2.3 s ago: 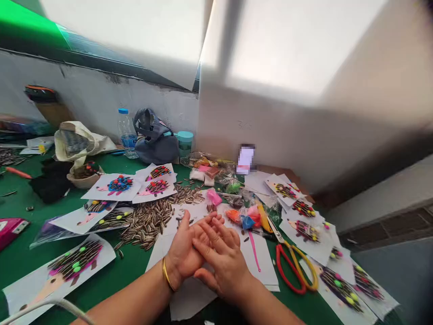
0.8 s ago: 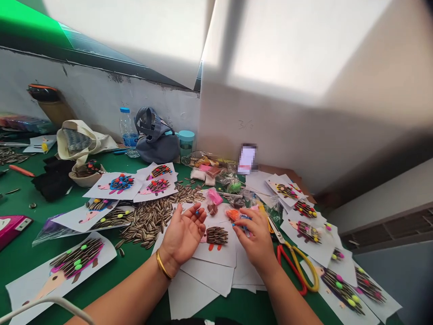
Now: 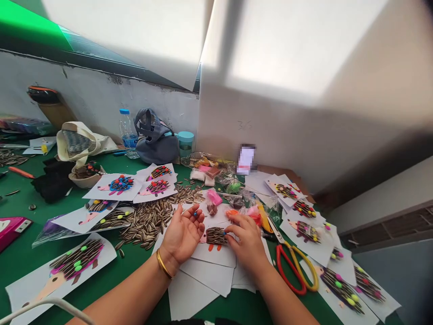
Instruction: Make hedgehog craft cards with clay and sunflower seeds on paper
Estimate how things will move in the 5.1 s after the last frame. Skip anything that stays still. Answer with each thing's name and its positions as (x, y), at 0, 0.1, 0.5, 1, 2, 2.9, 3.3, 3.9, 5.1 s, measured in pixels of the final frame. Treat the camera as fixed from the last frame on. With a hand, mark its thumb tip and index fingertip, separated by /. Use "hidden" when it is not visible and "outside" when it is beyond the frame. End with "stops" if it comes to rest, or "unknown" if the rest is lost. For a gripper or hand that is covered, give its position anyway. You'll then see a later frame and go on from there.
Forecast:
small blue clay ball: (196, 215) (196, 215) (196, 215) (196, 215) (203, 217) (201, 233) (200, 242) (203, 245) (213, 232)
left hand: (184, 206)/(197, 206) (184, 206)/(197, 206) (184, 206)/(197, 207) (184, 206)/(197, 207) (202, 216)/(205, 209) (198, 213)/(219, 216) (190, 209)/(212, 209) (193, 209)/(215, 212) (209, 234)/(213, 234)
right hand: (229, 233)/(226, 232) (230, 234)/(226, 233) (230, 233)/(226, 233) (229, 233)/(226, 234) (230, 231)/(226, 230) (211, 249)/(203, 241) (199, 272)/(199, 241) (207, 257)/(202, 243) (221, 235)/(218, 236)

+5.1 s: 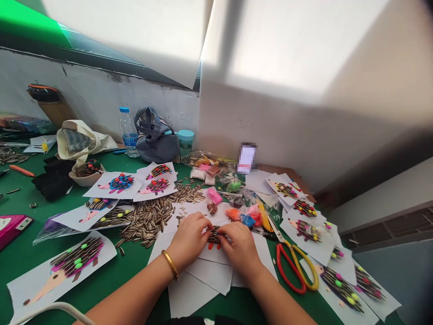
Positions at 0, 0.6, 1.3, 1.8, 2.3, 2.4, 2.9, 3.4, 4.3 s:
blue clay in clear plastic bag: (248, 220) (248, 220) (248, 220) (246, 221) (232, 225) (226, 230) (224, 232) (226, 234) (228, 232)
left hand: (209, 233)/(213, 233) (207, 232)/(211, 234) (208, 232)/(211, 234) (208, 232)/(211, 233) (217, 231)/(221, 228) (218, 232)/(220, 232) (213, 228)/(212, 230) (212, 231)/(221, 231) (213, 228)/(221, 227)
right hand: (221, 234)/(218, 235) (218, 234)/(216, 233) (218, 234)/(216, 234) (238, 220)/(240, 214) (232, 230)/(230, 218) (227, 234)/(225, 225) (224, 236)/(223, 225) (226, 236)/(222, 236) (227, 237)/(225, 225)

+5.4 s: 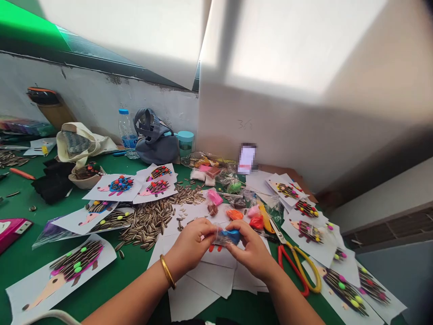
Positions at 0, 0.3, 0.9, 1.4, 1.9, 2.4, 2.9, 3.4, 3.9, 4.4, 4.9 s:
blue clay in clear plastic bag: (229, 236) (230, 237) (231, 234) (233, 234) (232, 239) (235, 233) (251, 216) (249, 220) stops
blue clay piece: hidden hidden hidden (211, 231) (211, 229) (211, 227) (210, 225) (223, 233) (216, 234) (210, 234) (204, 234)
left hand: (216, 235)/(224, 236) (221, 242)/(219, 249) (219, 236)/(220, 240) (216, 232)/(219, 233) (220, 239)/(225, 242) (214, 228)/(218, 221) (218, 226)/(218, 221) (223, 232)/(219, 236) (209, 220)/(227, 221) (188, 210)/(219, 211) (184, 207)/(217, 207)
right hand: (229, 244)/(227, 232) (230, 242)/(227, 237) (231, 237)/(228, 230) (231, 237)/(231, 232) (227, 244)/(229, 239) (231, 236)/(233, 232) (251, 217)/(249, 212) (226, 242)/(224, 226) (227, 240)/(220, 232) (194, 286)/(199, 232) (202, 274)/(202, 231)

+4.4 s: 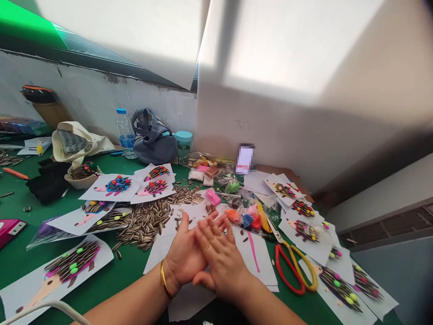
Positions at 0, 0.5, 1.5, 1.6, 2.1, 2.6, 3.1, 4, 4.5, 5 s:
blue clay piece: (208, 234) (202, 234) (199, 235) (194, 240) (194, 243) (194, 245) (194, 248) (223, 236) stops
left hand: (186, 210)/(217, 212) (183, 207)/(215, 207) (182, 206)/(214, 206) (179, 206)/(212, 205) (191, 210)/(218, 210) (188, 211)/(216, 210) (190, 211)/(215, 210) (206, 216)/(217, 219) (225, 235)/(224, 243) (225, 235)/(224, 241)
right hand: (192, 287)/(197, 232) (200, 274)/(200, 231) (199, 268)/(197, 235) (197, 277)/(192, 245) (196, 277)/(195, 238) (199, 277)/(194, 243) (195, 284)/(194, 241) (224, 239)/(224, 228) (222, 239)/(218, 232) (225, 238)/(221, 238)

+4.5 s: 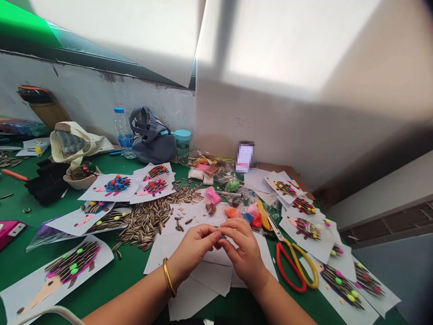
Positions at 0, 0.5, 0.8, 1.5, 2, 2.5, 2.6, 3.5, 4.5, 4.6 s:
blue clay piece: (222, 236) (221, 235) (222, 234) (220, 235) (220, 234) (223, 233) (223, 233) (213, 231) (206, 225) (206, 225)
small blue clay ball: hidden hidden hidden hidden hidden hidden hidden (209, 244) (197, 241) hidden
left hand: (224, 233)/(223, 242) (224, 234)/(224, 239) (225, 237)/(220, 244) (223, 232)/(222, 242) (219, 228)/(220, 225) (222, 232)/(225, 234) (222, 232)/(223, 235) (214, 226)/(216, 226) (190, 210)/(217, 215) (189, 210)/(215, 213)
right hand: (222, 238)/(218, 231) (225, 237)/(221, 236) (227, 240)/(223, 239) (220, 241)/(218, 233) (227, 238)/(225, 234) (230, 234)/(222, 226) (230, 236)/(222, 226) (213, 248)/(208, 245) (195, 275)/(197, 236) (194, 279)/(192, 244)

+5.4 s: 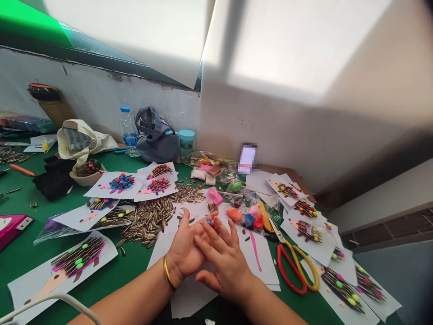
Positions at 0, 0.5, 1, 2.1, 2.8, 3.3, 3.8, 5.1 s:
blue clay piece: (208, 222) (207, 222) (207, 222) (196, 214) stops
small blue clay ball: hidden hidden (198, 252) (222, 227) (220, 227) stops
left hand: (190, 207)/(217, 212) (191, 208)/(217, 212) (191, 209)/(217, 213) (181, 204)/(202, 203) stops
right hand: (195, 281)/(196, 240) (194, 287)/(192, 247) (204, 263)/(197, 251) (223, 226)/(221, 225) (222, 225)/(218, 225) (225, 229)/(217, 224) (227, 232)/(219, 228) (222, 233)/(217, 228)

